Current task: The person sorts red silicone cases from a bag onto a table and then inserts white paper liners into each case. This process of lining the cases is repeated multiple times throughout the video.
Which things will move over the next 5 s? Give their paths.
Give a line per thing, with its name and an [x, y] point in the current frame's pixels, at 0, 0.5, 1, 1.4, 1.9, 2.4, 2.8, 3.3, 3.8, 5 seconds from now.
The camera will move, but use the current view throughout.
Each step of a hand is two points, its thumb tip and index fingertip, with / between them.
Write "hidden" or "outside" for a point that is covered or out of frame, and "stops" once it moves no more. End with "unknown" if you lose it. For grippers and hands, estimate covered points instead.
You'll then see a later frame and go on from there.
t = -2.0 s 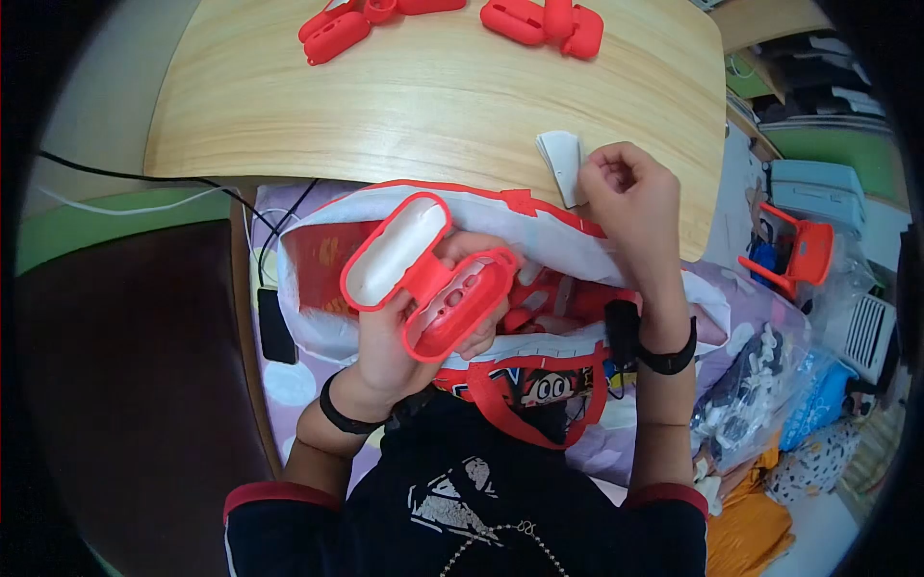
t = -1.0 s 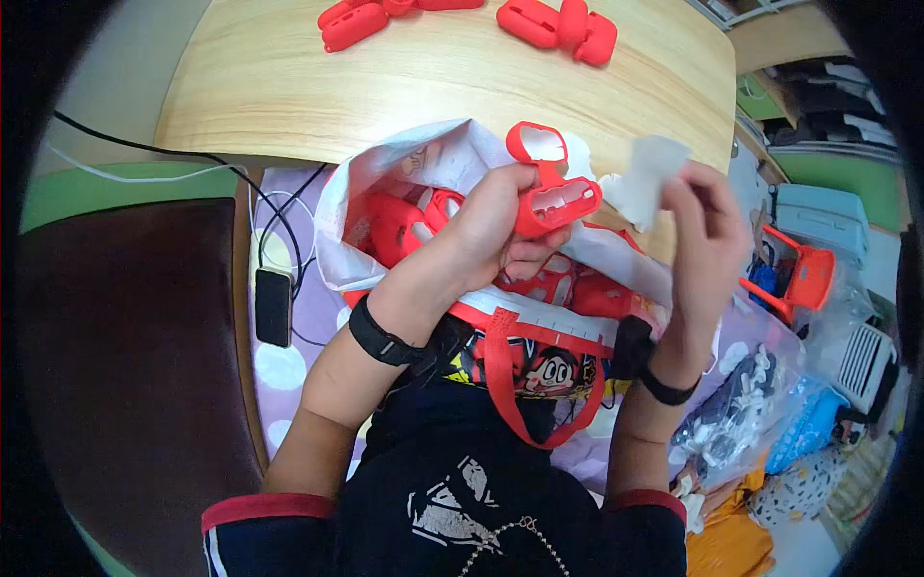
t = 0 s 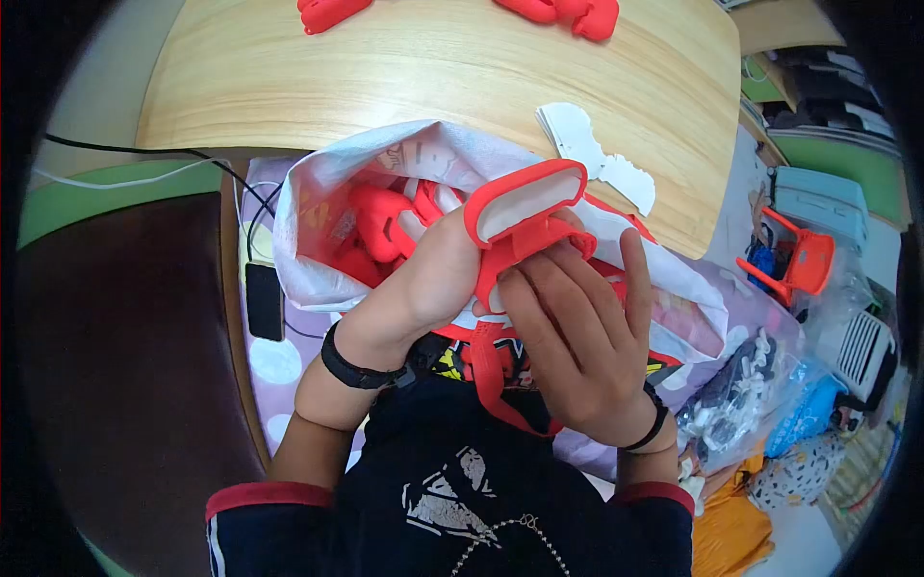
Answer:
red silicone earbud case: [531, 234] [513, 228] [506, 260] [492, 273] [492, 273] [492, 273] [492, 273] [492, 273] [492, 273] hidden
red silicone earbud case: [537, 9] [537, 9] [537, 9] [537, 9] [517, 10] [467, 277] [485, 282] [448, 277] [413, 368] [481, 263]
white paper liner: [500, 293] [522, 260] hidden hidden hidden hidden hidden hidden hidden hidden
white paper liner: hidden hidden hidden [622, 173] [625, 178] [529, 331] [465, 328] hidden hidden hidden
left hand: [517, 192]/[563, 205] [508, 183]/[561, 192] [516, 258]/[519, 232] [408, 243]/[408, 166] [477, 11]/outside [493, 365]/[480, 232] [507, 339]/[491, 268] [470, 320]/[454, 261] [384, 378]/[449, 283] [441, 255]/[538, 239]
right hand: [519, 322]/[520, 281] [523, 309]/[498, 275] [572, 376]/[534, 337] [632, 203]/[638, 182] [648, 193]/[646, 194] [570, 380]/[582, 343] [513, 374]/[514, 316] [469, 362]/[453, 314] [575, 148]/[592, 135] [576, 142]/[583, 144]

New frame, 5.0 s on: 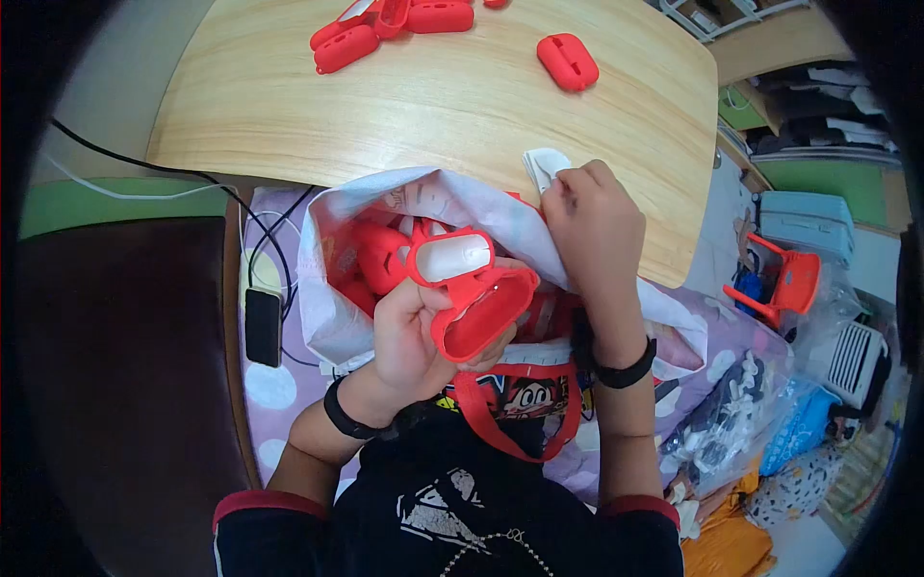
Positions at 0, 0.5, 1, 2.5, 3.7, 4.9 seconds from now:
red silicone earbud case: [474, 296] [478, 308] [491, 318] [469, 302] [435, 321] hidden
red silicone earbud case: [567, 62] [567, 62] [567, 62] [567, 62] [567, 62] [484, 311]
white paper liner: [547, 169] [479, 349] [469, 362] [478, 324] hidden hidden
left hand: [440, 288]/[523, 274] [432, 273]/[529, 292] [439, 284]/[520, 279] [425, 273]/[503, 272] [406, 305]/[463, 271] [511, 382]/[521, 333]
right hand: [559, 186]/[565, 188] [516, 393]/[499, 359] [510, 412]/[494, 363] [485, 380]/[455, 340] [473, 391]/[442, 356] [535, 333]/[544, 280]

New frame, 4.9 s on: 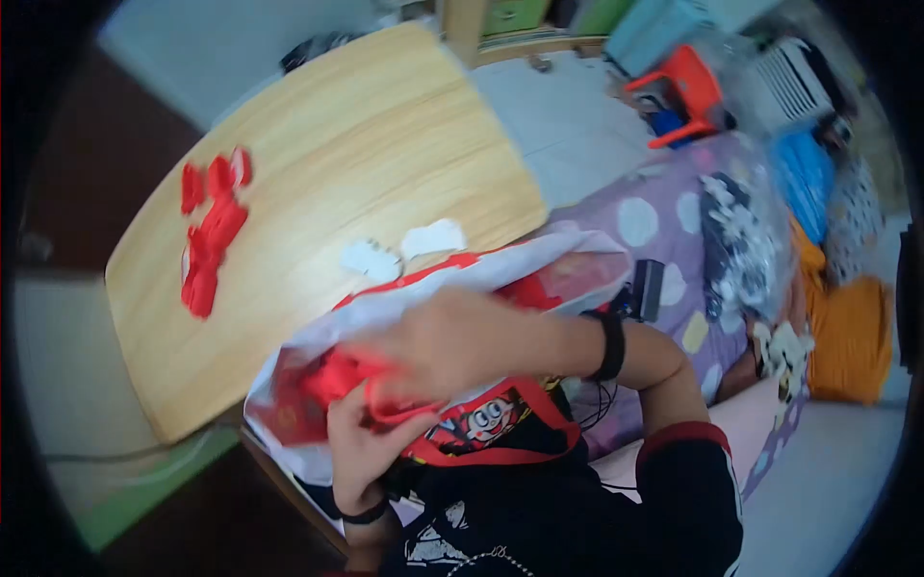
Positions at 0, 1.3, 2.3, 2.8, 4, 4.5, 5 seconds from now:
red silicone earbud case: [387, 389] [373, 368] [375, 422] [370, 422] [360, 372] [367, 361] [361, 359]
white paper liner: hidden [426, 248] [372, 431] [364, 421] hidden hidden hidden
white paper liner: hidden hidden [337, 285] [337, 285] [362, 350] [369, 392] [369, 379]
left hand: [431, 424]/[409, 388] [394, 403]/[353, 358] [335, 398]/[372, 375] [335, 393]/[366, 367] [379, 416]/[334, 389] [374, 408]/[335, 386] [373, 399]/[338, 381]
right hand: [396, 389]/[382, 348] [440, 239]/[433, 228] [412, 447]/[376, 435] [404, 441]/[364, 434] [389, 363]/[374, 352] [407, 418]/[370, 396] [395, 397]/[364, 384]

